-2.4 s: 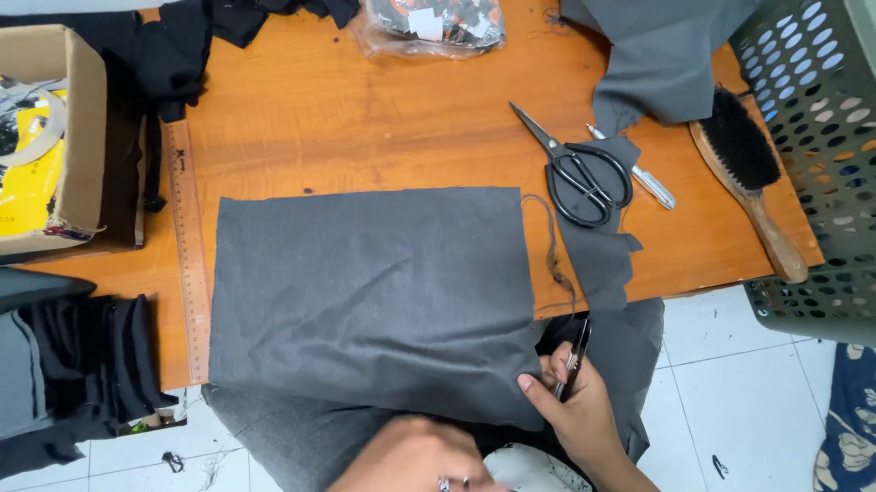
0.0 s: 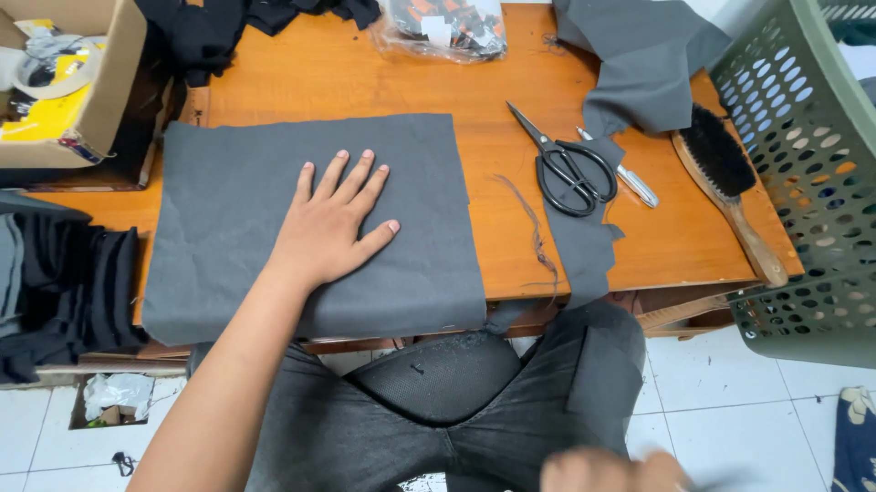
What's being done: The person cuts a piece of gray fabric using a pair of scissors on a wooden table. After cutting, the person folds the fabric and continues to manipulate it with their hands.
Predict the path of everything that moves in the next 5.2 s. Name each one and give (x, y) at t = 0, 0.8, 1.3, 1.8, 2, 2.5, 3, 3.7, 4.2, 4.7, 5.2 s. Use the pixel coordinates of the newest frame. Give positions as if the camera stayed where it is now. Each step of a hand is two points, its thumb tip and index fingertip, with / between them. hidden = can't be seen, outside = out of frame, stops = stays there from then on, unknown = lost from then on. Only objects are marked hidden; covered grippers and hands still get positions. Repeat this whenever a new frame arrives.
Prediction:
large rectangular gray fabric piece: (315, 230) (323, 231) (333, 233) (332, 233) (334, 234) (333, 233) (333, 234) stops
small black thread snips: hidden (491, 378) (524, 372) (508, 373) (508, 375) (508, 376) (508, 377) (509, 379) stops
left hand: (395, 224)/(384, 168) (454, 317)/(452, 337) (482, 328)/(488, 340) (494, 332)/(492, 339) (497, 334)/(492, 344) (498, 335)/(489, 354) (499, 339)/(493, 350) (499, 341)/(493, 350) (496, 340)/(487, 351) (497, 342)/(484, 355) (496, 344)/(483, 360)
right hand: (649, 490)/(621, 489) (498, 367)/(481, 397) (533, 345)/(499, 372) (512, 345)/(498, 395) (514, 346)/(498, 395) (514, 347)/(499, 395) (514, 348)/(500, 395) (516, 351)/(501, 396) stops

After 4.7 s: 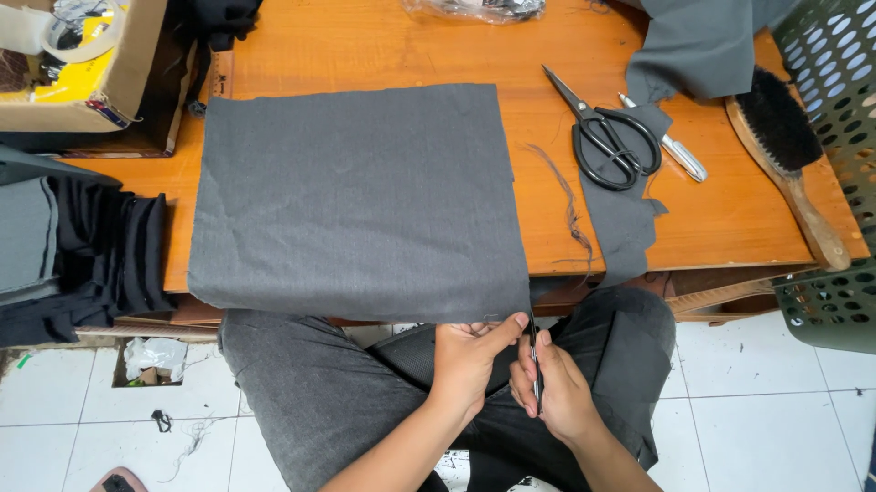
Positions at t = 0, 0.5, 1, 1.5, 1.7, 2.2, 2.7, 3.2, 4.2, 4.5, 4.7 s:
left hand: (524, 317)/(510, 330) (523, 318)/(510, 334) (526, 320)/(510, 341) (521, 315)/(511, 327) (523, 317)/(514, 334) (521, 315)/(511, 352) (527, 316)/(524, 361) (526, 317)/(520, 352) (529, 319)/(526, 363) stops

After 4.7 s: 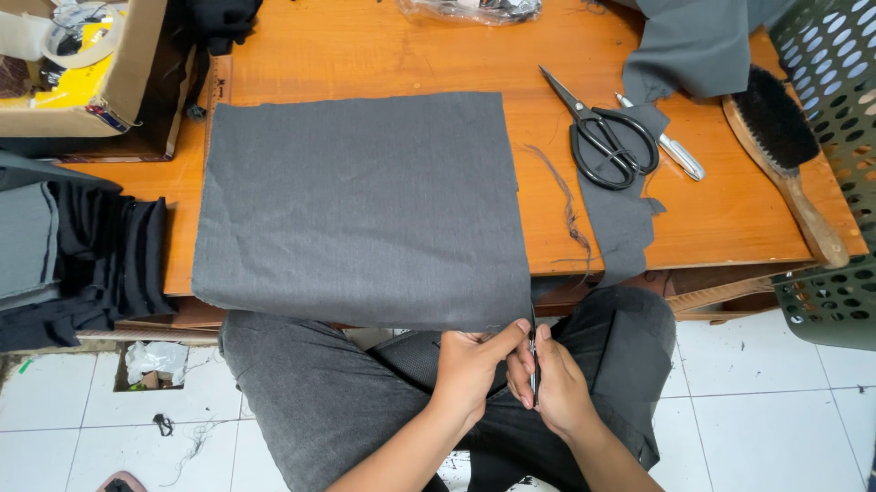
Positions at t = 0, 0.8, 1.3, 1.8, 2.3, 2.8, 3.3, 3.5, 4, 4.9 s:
small black thread snips: (534, 355) (534, 355) (532, 354) (532, 352) (533, 351) (533, 350) (533, 351) (534, 350) (534, 350) (518, 386)
left hand: (529, 318)/(530, 366) (531, 323)/(529, 366) (521, 316)/(525, 367) (523, 317)/(528, 365) (523, 319)/(529, 365) (523, 320)/(529, 366) (523, 322)/(530, 365) (524, 320)/(530, 365) (523, 322)/(529, 366) (484, 335)/(495, 322)
right hand: (543, 328)/(525, 376) (542, 327)/(523, 389) (543, 328)/(524, 373) (544, 326)/(524, 373) (541, 324)/(525, 379) (542, 323)/(525, 381) (543, 323)/(523, 378) (544, 322)/(524, 382) (544, 322)/(524, 375) (501, 383)/(526, 390)

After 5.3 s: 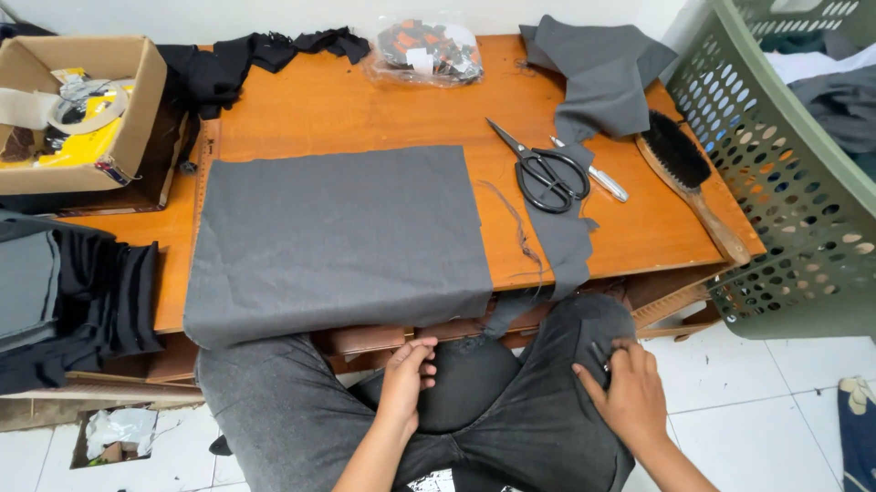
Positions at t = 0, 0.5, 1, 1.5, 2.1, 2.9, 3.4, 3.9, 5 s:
small black thread snips: (602, 361) (580, 361) (554, 361) (526, 361) (510, 360) stops
narrow gray fabric scrap: (597, 358) (549, 340) hidden hidden hidden hidden hidden hidden hidden
left hand: (426, 348)/(436, 342) (430, 365)/(434, 358) (467, 342)/(461, 320) (485, 328)/(479, 324) (494, 331)/(491, 341) (500, 335)/(495, 350) (499, 335)/(495, 347) (499, 337)/(495, 350) (500, 341)/(477, 367)
right hand: (578, 371)/(611, 363) (517, 278)/(522, 270) (550, 288)/(549, 286) (531, 345)/(506, 367) (519, 345)/(499, 380) (518, 352)/(502, 389) stops

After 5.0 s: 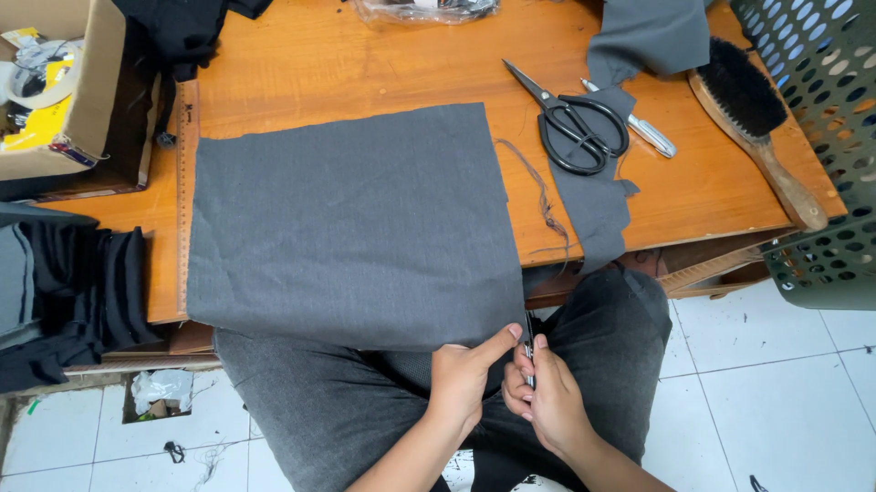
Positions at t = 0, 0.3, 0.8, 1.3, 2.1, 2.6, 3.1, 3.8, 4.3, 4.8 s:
left hand: (519, 328)/(493, 358) (520, 327)/(494, 359) (518, 325)/(514, 343) (518, 325)/(515, 348) (523, 324)/(515, 349) (522, 324)/(513, 346) (524, 325)/(513, 344) (524, 328)/(517, 351) stops

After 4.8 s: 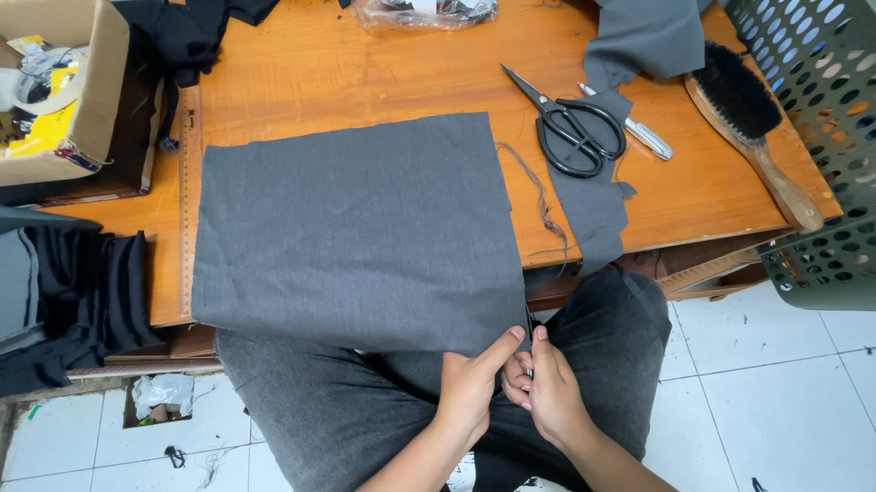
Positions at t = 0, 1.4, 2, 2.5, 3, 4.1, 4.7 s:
left hand: (519, 330)/(512, 355) (514, 332)/(507, 343) (515, 333)/(509, 334) (515, 336)/(507, 331) (515, 336)/(506, 331) (517, 340)/(511, 341) (517, 340)/(514, 346)

